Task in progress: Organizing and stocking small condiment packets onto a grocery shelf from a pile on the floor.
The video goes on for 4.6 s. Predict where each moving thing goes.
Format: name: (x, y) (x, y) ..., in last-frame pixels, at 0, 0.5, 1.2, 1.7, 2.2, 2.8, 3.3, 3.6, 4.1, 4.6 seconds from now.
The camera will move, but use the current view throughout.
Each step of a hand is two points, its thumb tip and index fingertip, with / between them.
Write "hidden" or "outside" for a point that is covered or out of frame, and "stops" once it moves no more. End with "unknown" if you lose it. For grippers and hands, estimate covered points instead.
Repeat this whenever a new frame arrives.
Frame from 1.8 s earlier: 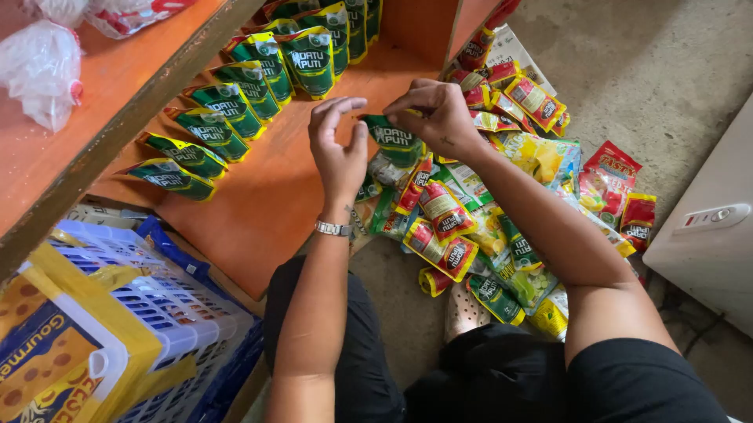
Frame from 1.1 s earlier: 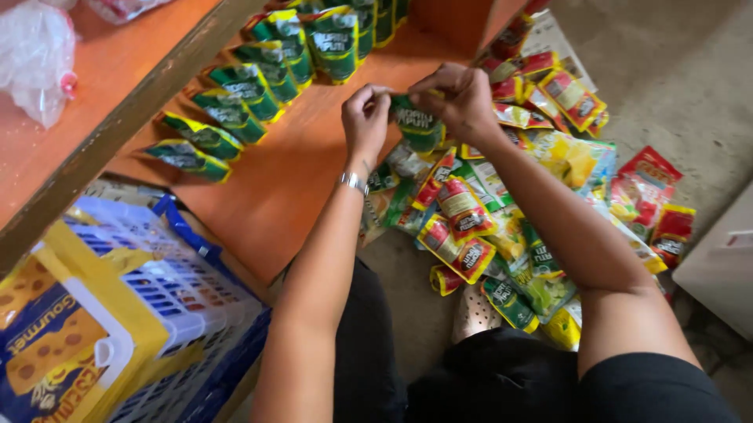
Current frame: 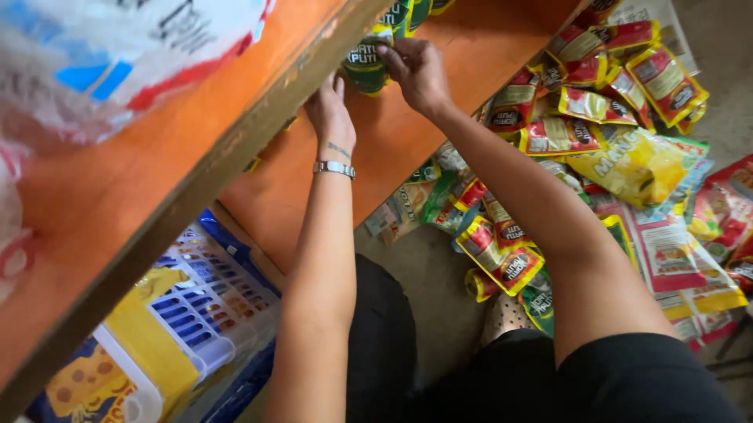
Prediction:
green Datu Puti pouch: (366, 63) (377, 76) (398, 55) stops
green Datu Puti pouch: (635, 287) (635, 287) (635, 287) (635, 287) (635, 287) (578, 158) (586, 130) (556, 147) (576, 192) (624, 235)
left hand: (324, 68)/(316, 57) (325, 79)/(338, 67) (395, 58)/(401, 55) (536, 108)/(531, 107) (516, 184)/(507, 166) (510, 84)/(476, 74) (483, 62)/(487, 60) (457, 52)/(461, 39) (518, 61)/(509, 84) (535, 57)/(471, 95)
right hand: (380, 48)/(379, 56) (384, 47)/(376, 46) (441, 55)/(441, 67) (513, 159)/(513, 160) (577, 223)/(581, 209) (583, 110)/(597, 103) (617, 34)/(604, 27) (578, 51)/(555, 52) (522, 115)/(512, 79) (516, 119)/(528, 121)

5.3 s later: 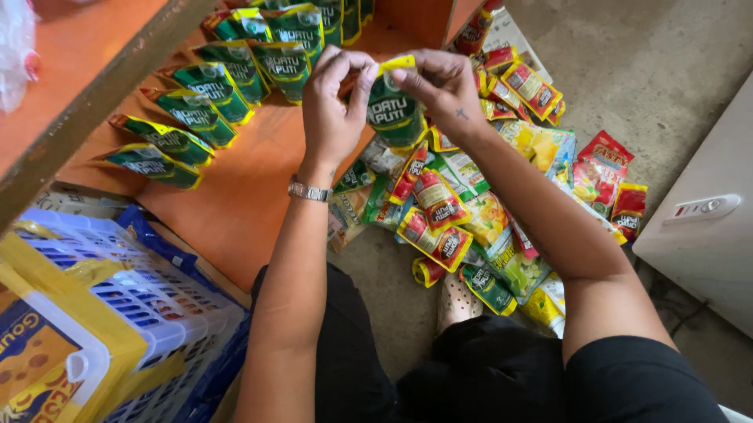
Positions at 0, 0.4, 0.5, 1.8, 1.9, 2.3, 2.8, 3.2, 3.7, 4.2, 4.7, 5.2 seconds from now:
green Datu Puti pouch: (393, 106) (391, 108) (394, 107) (380, 103) (379, 104) (373, 106) (365, 105) (318, 112) (241, 104) (233, 105) (252, 98) (252, 98)
left hand: (372, 64)/(369, 71) (375, 69)/(371, 69) (377, 70)/(373, 71) (363, 75)/(364, 65) (360, 74)/(359, 67) (346, 74)/(343, 72) (330, 74)/(327, 72) (287, 86)/(285, 92) (202, 89)/(199, 84) (192, 94)/(178, 86) (293, 89)/(281, 84) (375, 170)/(369, 153)
right hand: (396, 75)/(389, 70) (390, 76)/(384, 73) (392, 73)/(385, 66) (389, 73)/(379, 62) (387, 73)/(378, 62) (382, 69)/(375, 62) (378, 65)/(370, 58) (329, 83)/(328, 76) (264, 89)/(263, 84) (250, 84)/(252, 87) (348, 167)/(363, 170) (345, 200)/(338, 184)

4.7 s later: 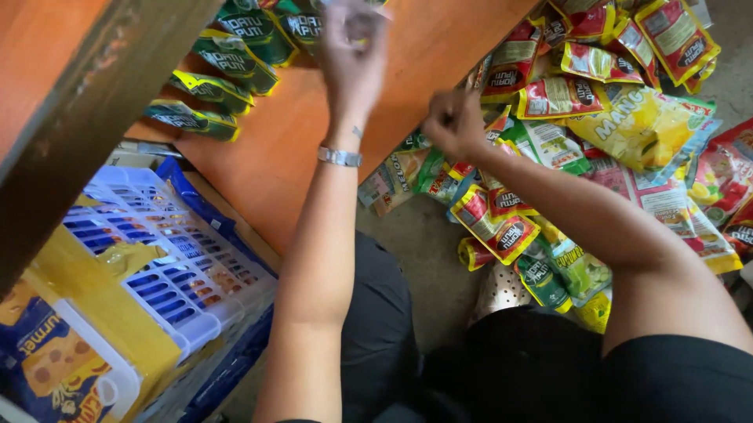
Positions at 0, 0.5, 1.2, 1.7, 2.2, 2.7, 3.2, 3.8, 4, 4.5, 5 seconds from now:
green Datu Puti pouch: (414, 140) hidden hidden (508, 137) (573, 76) (585, 103) (590, 109) (552, 65) (552, 87) (537, 93) (524, 79)
left hand: (385, 11)/(371, 1) (457, 127)/(453, 104) (446, 116)/(440, 86) (494, 118)/(490, 83) (551, 161)/(556, 105) (566, 121)/(585, 125) (584, 120)/(587, 126) (581, 79)/(559, 53) (576, 76)/(573, 50) (558, 65)/(556, 58) (540, 50)/(538, 39)
right hand: (428, 120)/(444, 126) (404, 147)/(400, 127) (439, 148)/(435, 143) (548, 140)/(527, 122) (626, 44)/(622, 61) outside/(666, 50) outside outside/(633, 24) (635, 2)/(622, 47) (584, 19)/(610, 15) (580, 24)/outside

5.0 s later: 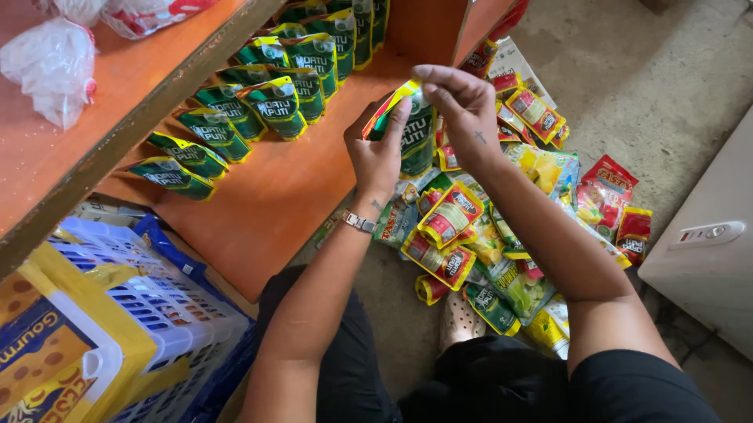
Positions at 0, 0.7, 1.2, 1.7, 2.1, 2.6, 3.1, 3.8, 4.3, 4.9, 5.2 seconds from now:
green Datu Puti pouch: (407, 127) (407, 127) (405, 124) (401, 126) (398, 129) (394, 132) (393, 136) (404, 126) (368, 129) (297, 133) (263, 136)
left hand: (404, 104)/(405, 99) (399, 102)/(402, 89) (399, 104)/(401, 89) (398, 107)/(402, 92) (402, 105)/(407, 93) (393, 106)/(395, 94) (391, 111)/(391, 100) (375, 100)/(380, 99) (337, 89)/(350, 88) (269, 105)/(276, 103) (228, 120)/(230, 114)
right hand: (428, 88)/(421, 72) (411, 99)/(403, 85) (412, 100)/(409, 98) (411, 107)/(407, 107) (413, 108)/(427, 110) (412, 106)/(414, 105) (410, 109)/(416, 103) (425, 89)/(434, 100) (402, 101)/(412, 105) (315, 113)/(323, 112) (282, 122)/(286, 111)

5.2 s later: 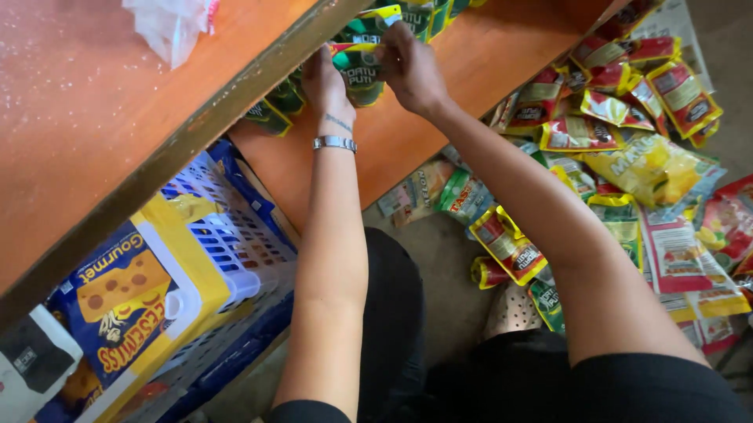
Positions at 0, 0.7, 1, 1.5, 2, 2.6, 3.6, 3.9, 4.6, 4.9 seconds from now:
green Datu Puti pouch: (359, 74) (363, 79) (365, 89) (357, 79) (350, 70) (361, 50) stops
green Datu Puti pouch: (619, 226) (619, 226) (619, 226) (619, 226) (619, 226) (619, 226) (619, 226) (634, 142) (565, 28) (560, 45)
left hand: (319, 43)/(322, 36) (332, 70)/(348, 66) (340, 68)/(350, 62) (349, 87)/(359, 79) (333, 76)/(354, 78) (485, 34)/(490, 29) (606, 99)/(606, 94) (588, 92)/(574, 134) (530, 20)/(532, 5) (545, 25)/(544, 19)
right hand: (380, 59)/(389, 47) (381, 51)/(389, 54) (374, 56)/(379, 47) (372, 82)/(374, 89) (383, 74)/(384, 43) (571, 112)/(570, 107) (609, 187)/(611, 169) (617, 130)/(633, 110) (548, 93)/(553, 69) (513, 117)/(509, 97)

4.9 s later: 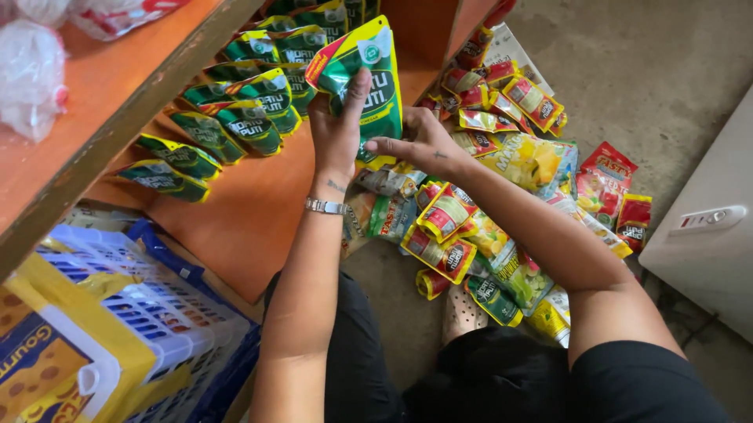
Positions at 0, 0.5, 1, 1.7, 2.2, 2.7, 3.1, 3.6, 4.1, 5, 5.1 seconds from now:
green Datu Puti pouch: (364, 90) (372, 90) (325, 88) (354, 135) (340, 145) (283, 160) (277, 168) (234, 151) (229, 148) (224, 144) (224, 144)
left hand: (360, 78)/(364, 73) (375, 81)/(372, 69) (318, 69)/(320, 58) (357, 104)/(360, 103) (331, 127)/(324, 124) (276, 145)/(268, 141) (236, 147)/(228, 143) (232, 156)/(257, 153) (223, 146)/(244, 139) (442, 175)/(431, 156) (441, 188)/(434, 177)
right hand: (371, 148)/(369, 134) (375, 155)/(373, 148) (363, 156)/(353, 129) (376, 123)/(372, 121) (353, 127)/(353, 135) (291, 151)/(289, 140) (271, 151)/(271, 149) (233, 137)/(230, 134) (252, 140)/(217, 114) (445, 170)/(440, 164) (458, 177)/(453, 169)

